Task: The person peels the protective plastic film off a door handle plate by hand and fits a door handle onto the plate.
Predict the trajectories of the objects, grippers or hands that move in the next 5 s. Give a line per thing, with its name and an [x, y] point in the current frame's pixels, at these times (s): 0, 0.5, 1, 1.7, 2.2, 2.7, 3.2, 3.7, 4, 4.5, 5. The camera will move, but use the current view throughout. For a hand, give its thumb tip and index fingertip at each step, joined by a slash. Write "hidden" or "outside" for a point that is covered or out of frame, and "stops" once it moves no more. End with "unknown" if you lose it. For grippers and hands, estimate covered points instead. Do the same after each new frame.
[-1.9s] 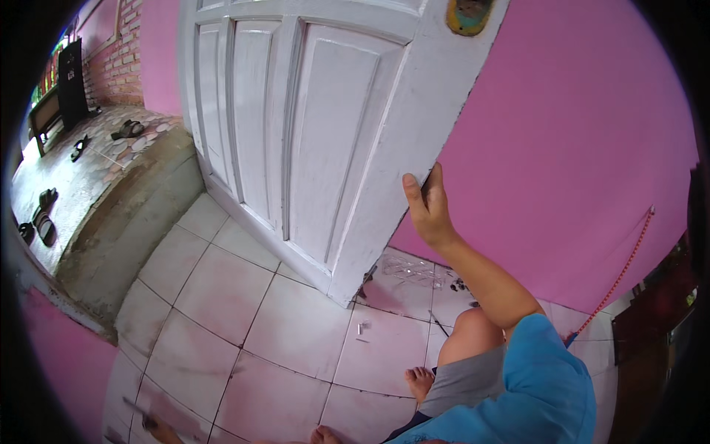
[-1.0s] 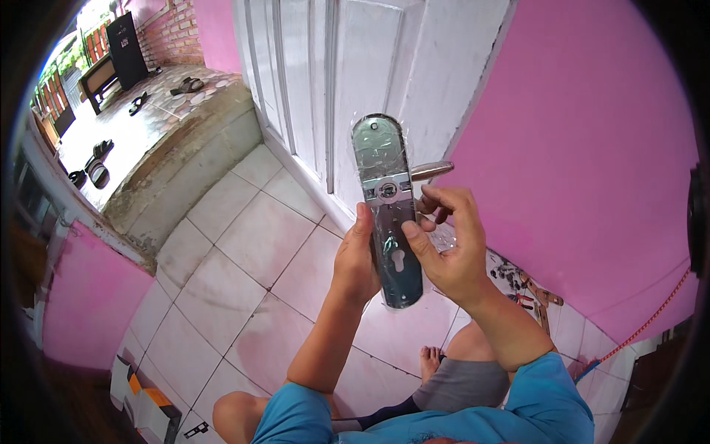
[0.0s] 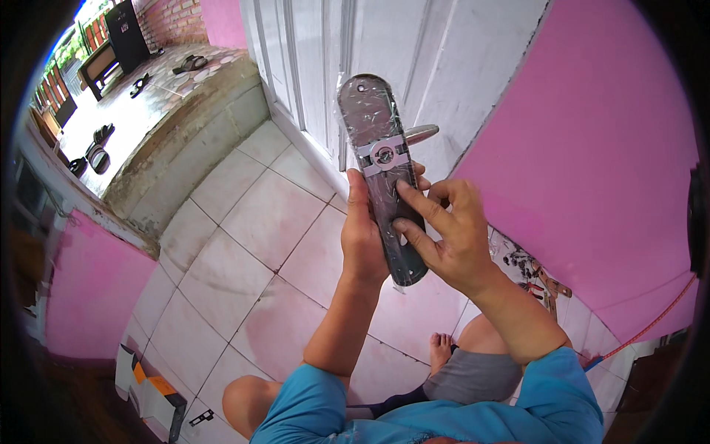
metal door handle plate with lever: [385, 180] [391, 181] [398, 187] [385, 184] [383, 178] [396, 195] [393, 188] [354, 191] [360, 187] [359, 184] [333, 187]
clear plastic film: [372, 128] [374, 131] [372, 142] [359, 139] [362, 137] [371, 154] [366, 147] [329, 146] [331, 139] [333, 136] [300, 139]
left hand: [342, 174]/[406, 156] [349, 180]/[410, 163] [352, 186]/[412, 152] [347, 167]/[393, 177] [343, 170]/[392, 169] [334, 182]/[424, 154] [332, 177]/[410, 164] [293, 164]/[372, 154] [295, 164]/[373, 153] [304, 156]/[374, 153] [273, 150]/[333, 149]
right hand: [402, 227]/[405, 186] [414, 214]/[430, 178] [429, 195]/[435, 197] [435, 188]/[428, 196] [411, 190]/[429, 201] [423, 184]/[427, 171] [421, 183]/[423, 184] [384, 228]/[394, 227] [389, 222]/[390, 215] [373, 233]/[386, 227] [364, 281]/[373, 274]

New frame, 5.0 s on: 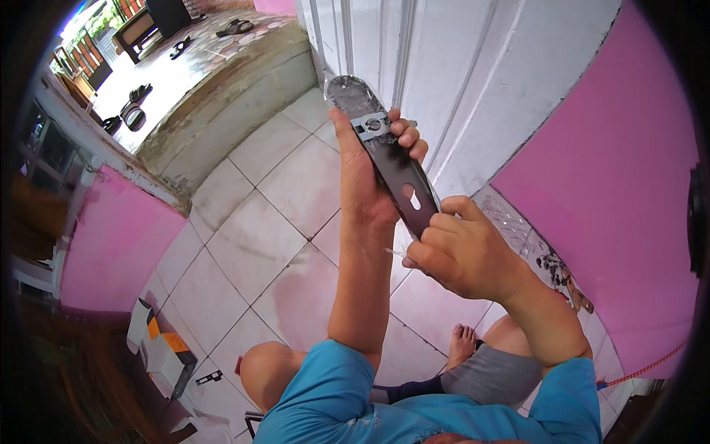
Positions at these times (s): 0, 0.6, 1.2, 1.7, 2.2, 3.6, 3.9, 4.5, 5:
metal door handle plate with lever: [388, 158] [364, 167] [324, 146] [362, 133] [337, 220] [344, 245] [329, 243] [332, 237] [320, 233]
clear plastic film: [357, 103] [332, 106] [279, 77] [325, 90] [290, 165] [308, 179] [294, 173] [301, 170] [301, 175]
left hand: [327, 112]/[392, 117] [309, 117]/[383, 103] [242, 129]/[371, 87] [296, 110]/[316, 121] [283, 154]/[313, 168] [291, 169]/[328, 195] [275, 164]/[320, 184] [271, 159]/[314, 170] [266, 162]/[315, 162]
right hand: [409, 261]/[421, 254] [443, 222]/[446, 200] [394, 142]/[370, 139] [390, 161]/[388, 153] [346, 222]/[350, 207] [341, 212]/[333, 201] [332, 213]/[328, 202] [352, 195]/[353, 204] [332, 204]/[346, 206]

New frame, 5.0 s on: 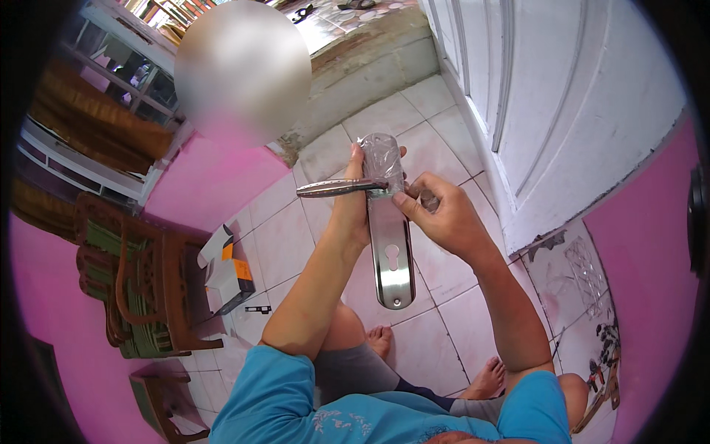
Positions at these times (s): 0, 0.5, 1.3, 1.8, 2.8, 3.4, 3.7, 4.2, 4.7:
metal door handle plate with lever: [387, 220] [395, 220] [401, 216] [374, 208] [396, 210] [393, 216] [393, 221] stops
clear plastic film: [382, 162] [386, 161] [410, 152] [378, 136] [412, 152] [414, 161] [416, 167] [417, 157] [422, 156]
left hand: [353, 143]/[401, 152] [358, 149]/[419, 164] [384, 160]/[422, 191] [350, 157]/[407, 164] [381, 161]/[410, 191] [392, 172]/[414, 200] [393, 179]/[413, 200] stops
right hand: [400, 197]/[417, 202] [412, 189]/[426, 197] [428, 177]/[443, 179] [485, 139]/[489, 151] [431, 180]/[434, 166] [417, 206]/[429, 192] [423, 209]/[432, 197] [421, 188]/[436, 182] [436, 165]/[448, 161]

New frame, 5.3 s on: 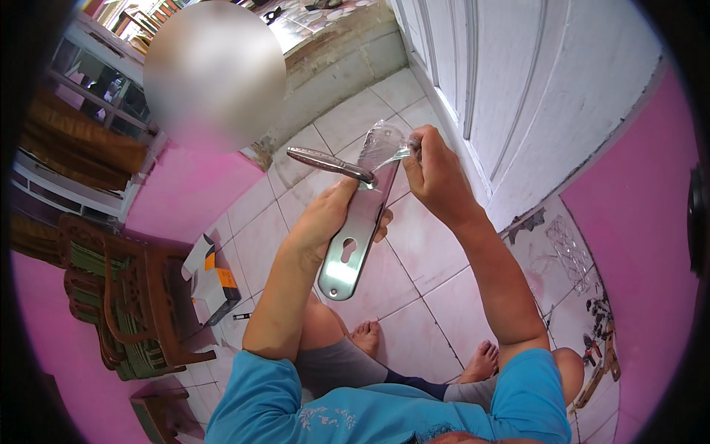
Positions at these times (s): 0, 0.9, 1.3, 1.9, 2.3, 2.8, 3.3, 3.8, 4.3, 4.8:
metal door handle plate with lever: [364, 211] [355, 209] [357, 198] [354, 199] [358, 203] [358, 204] [354, 189] [354, 190] [370, 199] [368, 204]
clear plastic film: [387, 145] [406, 174] [409, 177] [427, 243] stops
left hand: [355, 174]/[378, 189] [341, 166]/[375, 189] [335, 155]/[371, 179] [330, 155]/[360, 169] [349, 167]/[377, 185] [360, 164]/[384, 181] [332, 153]/[380, 164] [329, 154]/[369, 180] [353, 160]/[379, 198] [360, 162]/[381, 200]
right hand: [406, 153]/[415, 141] [425, 144]/[412, 142] [408, 154]/[406, 162] [399, 145]/[390, 139] [379, 153]/[377, 159] [389, 145]/[386, 148] [418, 140]/[409, 121] [436, 131]/[411, 121] [407, 177]/[397, 164] [400, 177]/[392, 165]

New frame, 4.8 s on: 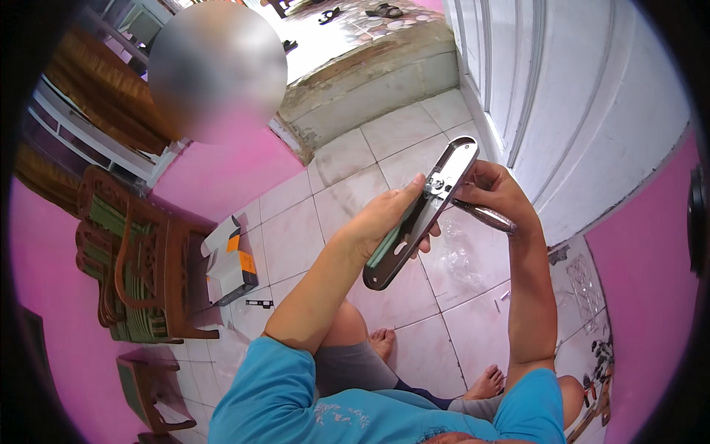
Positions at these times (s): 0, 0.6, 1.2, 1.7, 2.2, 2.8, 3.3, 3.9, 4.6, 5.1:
metal door handle plate with lever: [423, 212] [417, 213] [414, 208] [413, 208] [364, 176] [402, 192] [410, 198] [379, 209] [392, 199] [408, 201]
left hand: [423, 171]/[434, 210] [420, 173]/[423, 211] [409, 168]/[425, 198] [408, 168]/[431, 192] [348, 144]/[378, 158] [365, 154]/[414, 174] [388, 167]/[417, 184] [380, 168]/[396, 189] [387, 167]/[397, 183] [402, 168]/[419, 186]
right hand: [457, 191]/[450, 179] [456, 188]/[452, 186] [447, 187]/[449, 187] [448, 185]/[454, 183] [448, 185]/[453, 193] [420, 188]/[428, 171] [426, 185]/[429, 177] [395, 200]/[403, 185] [403, 195]/[412, 183] [432, 186]/[431, 187]

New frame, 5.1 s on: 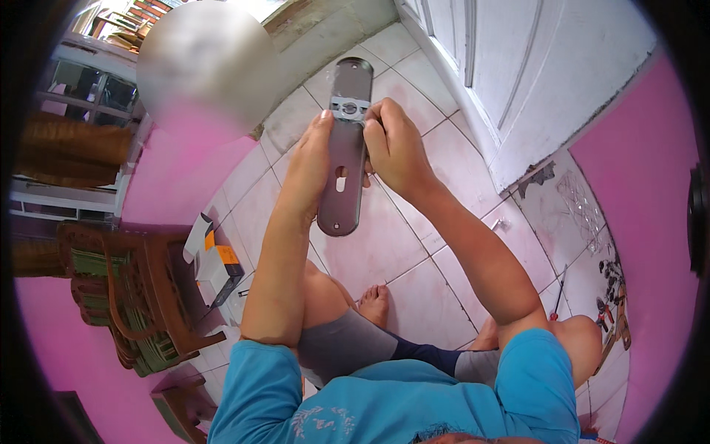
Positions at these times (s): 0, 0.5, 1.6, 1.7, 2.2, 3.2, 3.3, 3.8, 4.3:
metal door handle plate with lever: [346, 147] [349, 145] [367, 139] [356, 144] [332, 129] [350, 130] [351, 131] [332, 136] [342, 130]
left hand: [328, 112]/[357, 127] [328, 110]/[360, 122] [345, 118]/[370, 131] [332, 117]/[363, 128] [297, 113]/[347, 113] [323, 116]/[355, 117] [321, 114]/[357, 117] [297, 117]/[346, 123] [310, 117]/[348, 118]
right hand: [371, 122]/[372, 125] [385, 126]/[384, 130] [369, 86]/[373, 80] [428, 44]/[433, 44] [391, 87]/[398, 75] [373, 100]/[386, 97] [374, 100]/[389, 98] [414, 60]/[417, 48] [372, 99]/[364, 82]

